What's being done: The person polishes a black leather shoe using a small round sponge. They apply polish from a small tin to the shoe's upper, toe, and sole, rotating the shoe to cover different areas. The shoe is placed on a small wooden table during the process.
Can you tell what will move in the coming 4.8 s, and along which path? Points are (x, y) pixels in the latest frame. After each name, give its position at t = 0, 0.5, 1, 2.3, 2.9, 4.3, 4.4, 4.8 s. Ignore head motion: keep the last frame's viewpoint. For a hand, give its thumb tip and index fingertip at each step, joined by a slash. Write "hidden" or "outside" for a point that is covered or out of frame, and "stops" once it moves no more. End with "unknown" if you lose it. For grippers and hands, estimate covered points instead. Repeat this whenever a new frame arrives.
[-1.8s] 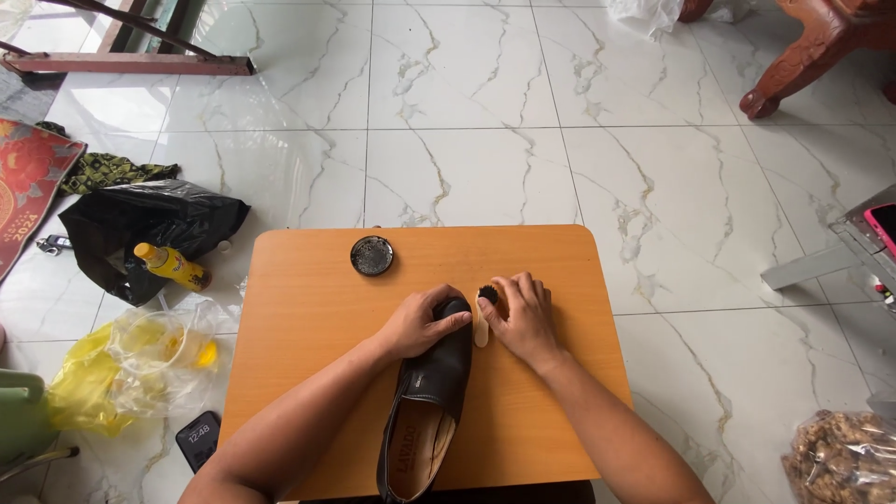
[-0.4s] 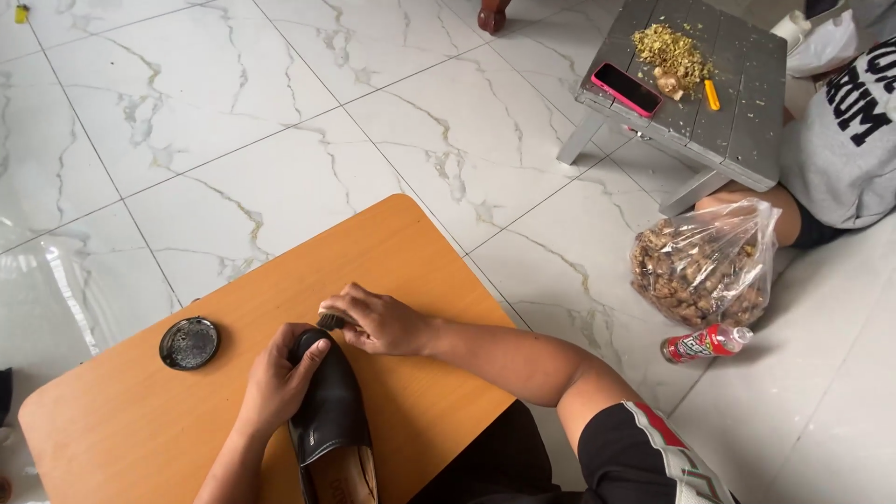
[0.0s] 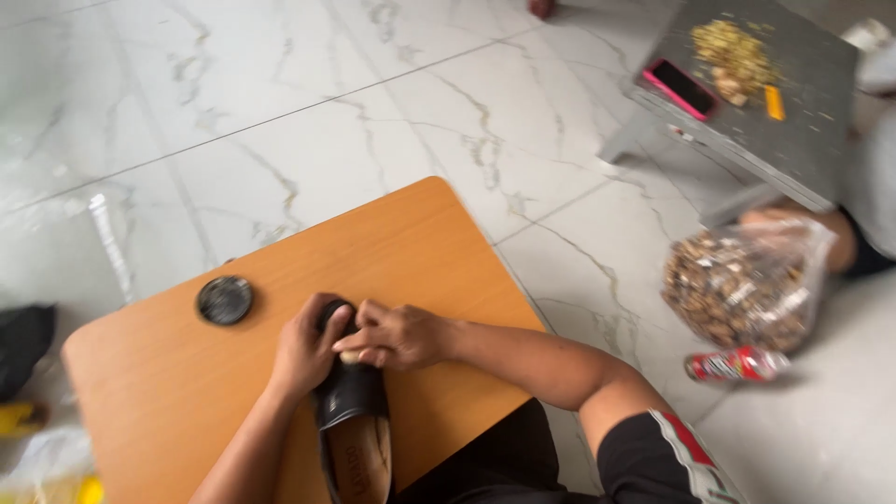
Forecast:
black leather shoe: (351, 406) (341, 422) (339, 422) (336, 428) (338, 425) (335, 432) stops
small round wooden polish brush: (351, 353) (350, 333) (364, 343) (369, 410) (371, 378) (356, 367) (353, 414) (358, 405)
left hand: (343, 311)/(345, 303) (334, 319)/(338, 312) (332, 320)/(336, 315) (340, 320)/(341, 314) (341, 317)/(343, 311) (338, 326)/(338, 320) stops
right hand: (363, 358)/(339, 347) (356, 340)/(355, 322) (362, 350)/(386, 335) (370, 432)/(380, 386) (366, 390)/(382, 359) (352, 355)/(376, 350) (343, 401)/(371, 393) (350, 393)/(373, 382)

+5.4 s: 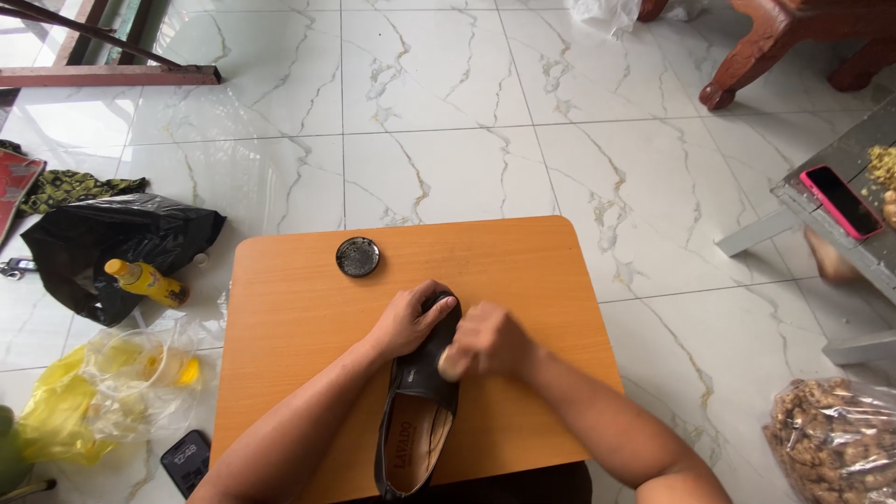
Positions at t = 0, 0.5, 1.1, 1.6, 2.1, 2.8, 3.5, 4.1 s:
small round wooden polish brush: (452, 363) (470, 316) (445, 377) (459, 364) (461, 321) (463, 316) (467, 312) (453, 353)
right hand: (451, 349)/(472, 350) (472, 307)/(487, 313) (443, 365)/(463, 366) (461, 339)/(481, 344) (465, 313)/(476, 317) (469, 307)/(477, 312) (474, 302)/(483, 311) (451, 339)/(460, 343)

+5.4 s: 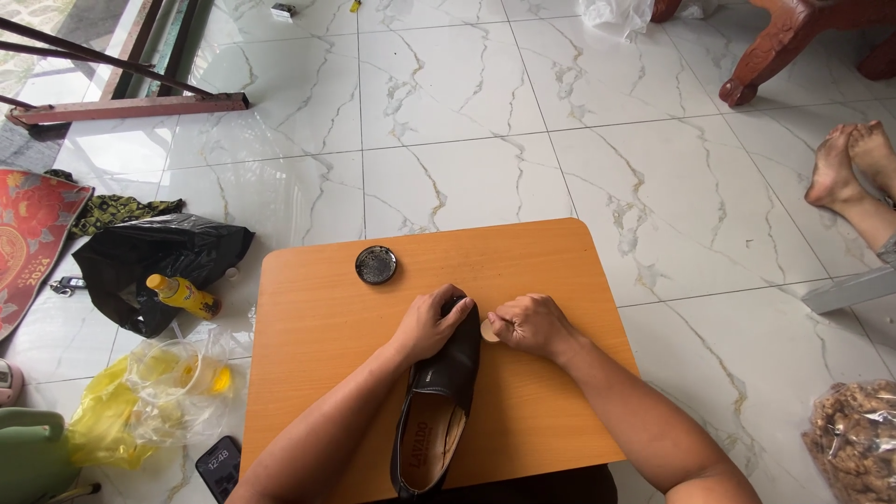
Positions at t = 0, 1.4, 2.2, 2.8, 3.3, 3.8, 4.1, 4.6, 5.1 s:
black leather shoe: (437, 392) (438, 389) (434, 389) (411, 389) (427, 389) (441, 382) (440, 386) stops
small round wooden polish brush: (491, 329) (479, 359) (473, 375) (485, 315) (457, 391) (465, 375) (458, 386) (464, 368) (456, 314)
left hand: (470, 303)/(466, 305) (465, 306)/(463, 297) (468, 309)/(463, 300) (431, 291)/(445, 286) (464, 298)/(454, 296) (452, 290)/(442, 292) (441, 288)/(435, 292) (429, 285)/(430, 290) (429, 290)/(428, 297)
right hand: (494, 320)/(511, 328) (478, 349)/(490, 353) (467, 364)/(489, 360) (486, 326)/(484, 315) (464, 380)/(480, 385) (476, 357)/(480, 367) (464, 370)/(477, 378) (472, 350)/(479, 362) (472, 295)/(478, 330)

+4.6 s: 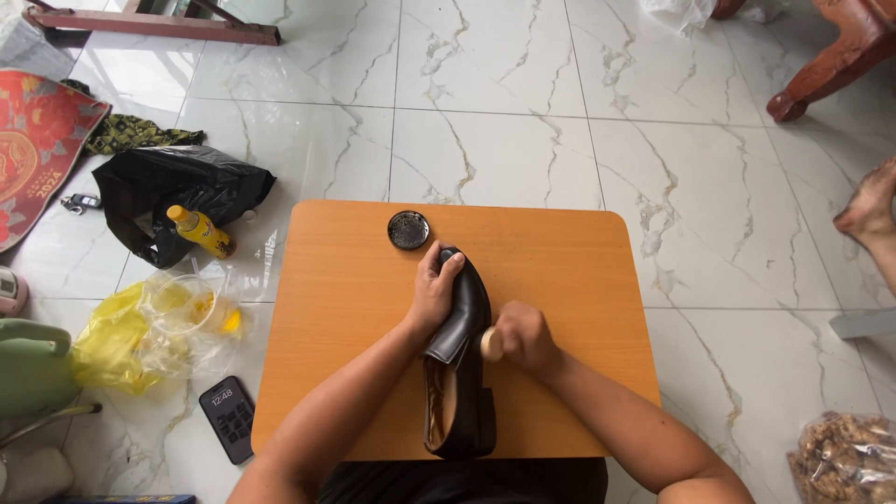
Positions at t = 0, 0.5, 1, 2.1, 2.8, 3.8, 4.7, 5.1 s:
black leather shoe: (459, 354) (460, 361) (440, 371) (461, 378) (465, 367) (470, 366) (459, 356) (461, 352)
small round wooden polish brush: (490, 343) (486, 287) (486, 304) (489, 287) (486, 307) (493, 340) (491, 323) (494, 310)
left hand: (462, 254)/(461, 260) (464, 259)/(460, 267) (464, 266)/(462, 279) (467, 272)/(472, 285) (472, 277)/(465, 279) (469, 286)/(465, 272) (456, 276)/(447, 265) (460, 270)/(455, 258)
right hand: (503, 327)/(504, 340) (507, 271)/(506, 307) (505, 286)/(504, 316) (510, 270)/(510, 301) (505, 283)/(514, 311) (505, 316)/(516, 341) (509, 312)/(520, 337) (510, 295)/(522, 322)

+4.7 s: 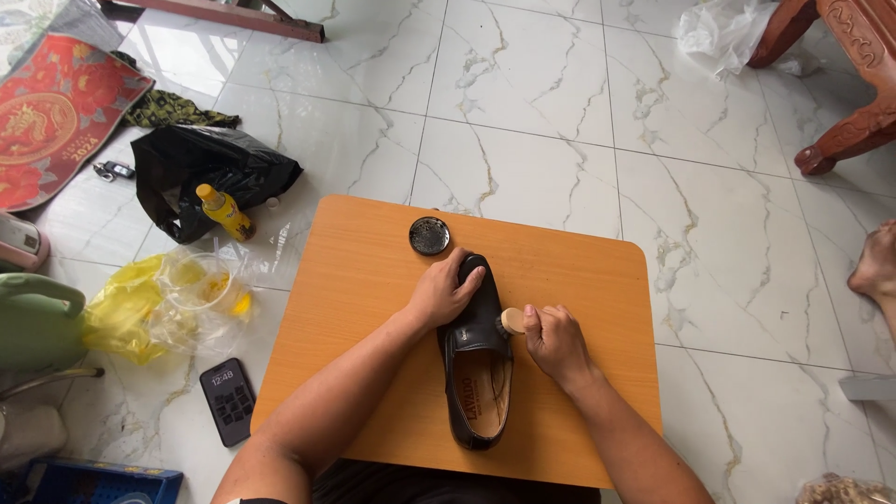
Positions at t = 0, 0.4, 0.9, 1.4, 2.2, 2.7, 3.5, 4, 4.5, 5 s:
small round wooden polish brush: (511, 321) (515, 309) (514, 319) (500, 362) (515, 318) (503, 353) (504, 369) (517, 309) (495, 353) (513, 310)
right hand: (530, 312)/(538, 338) (533, 296)/(542, 323) (526, 305)/(533, 321) (508, 343)/(525, 357) (530, 304)/(532, 319) (510, 332)/(522, 351) (515, 360)/(520, 361) (530, 297)/(543, 316) (502, 336)/(514, 349) (526, 300)/(533, 312)

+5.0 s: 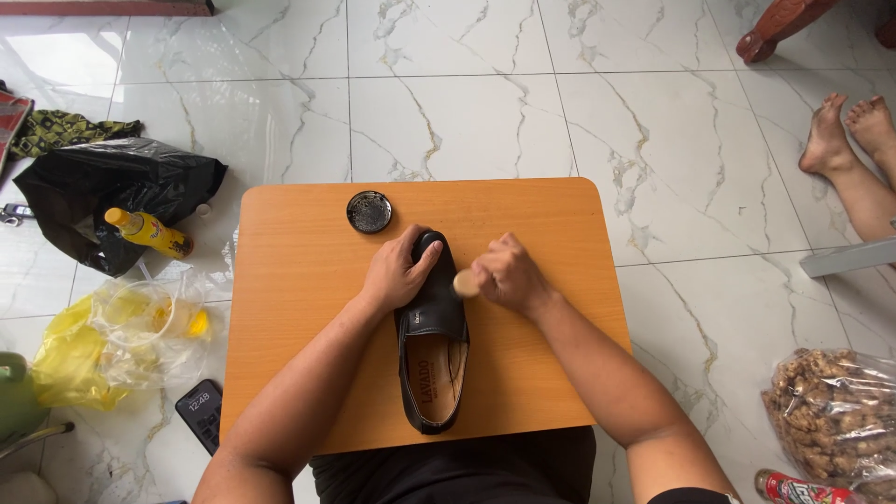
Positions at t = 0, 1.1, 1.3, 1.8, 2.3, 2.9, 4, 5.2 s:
black leather shoe: (433, 332) (431, 334) (429, 335) (421, 338) (418, 345) stops
small round wooden polish brush: (466, 283) (462, 316) (453, 312) (446, 335) (454, 334) (449, 330) (469, 290) (456, 330)
left hand: (438, 244)/(431, 237) (440, 247)/(434, 237) (437, 248)/(431, 239) (430, 258)/(426, 248) (425, 262)/(423, 254) (433, 260)/(429, 250) stops
right hand: (477, 270)/(487, 280) (467, 300)/(478, 306) (461, 296)/(474, 305) (451, 317)/(469, 334) (452, 316)/(477, 326) (450, 315)/(466, 324) (479, 279)/(491, 297) (459, 315)/(474, 324)

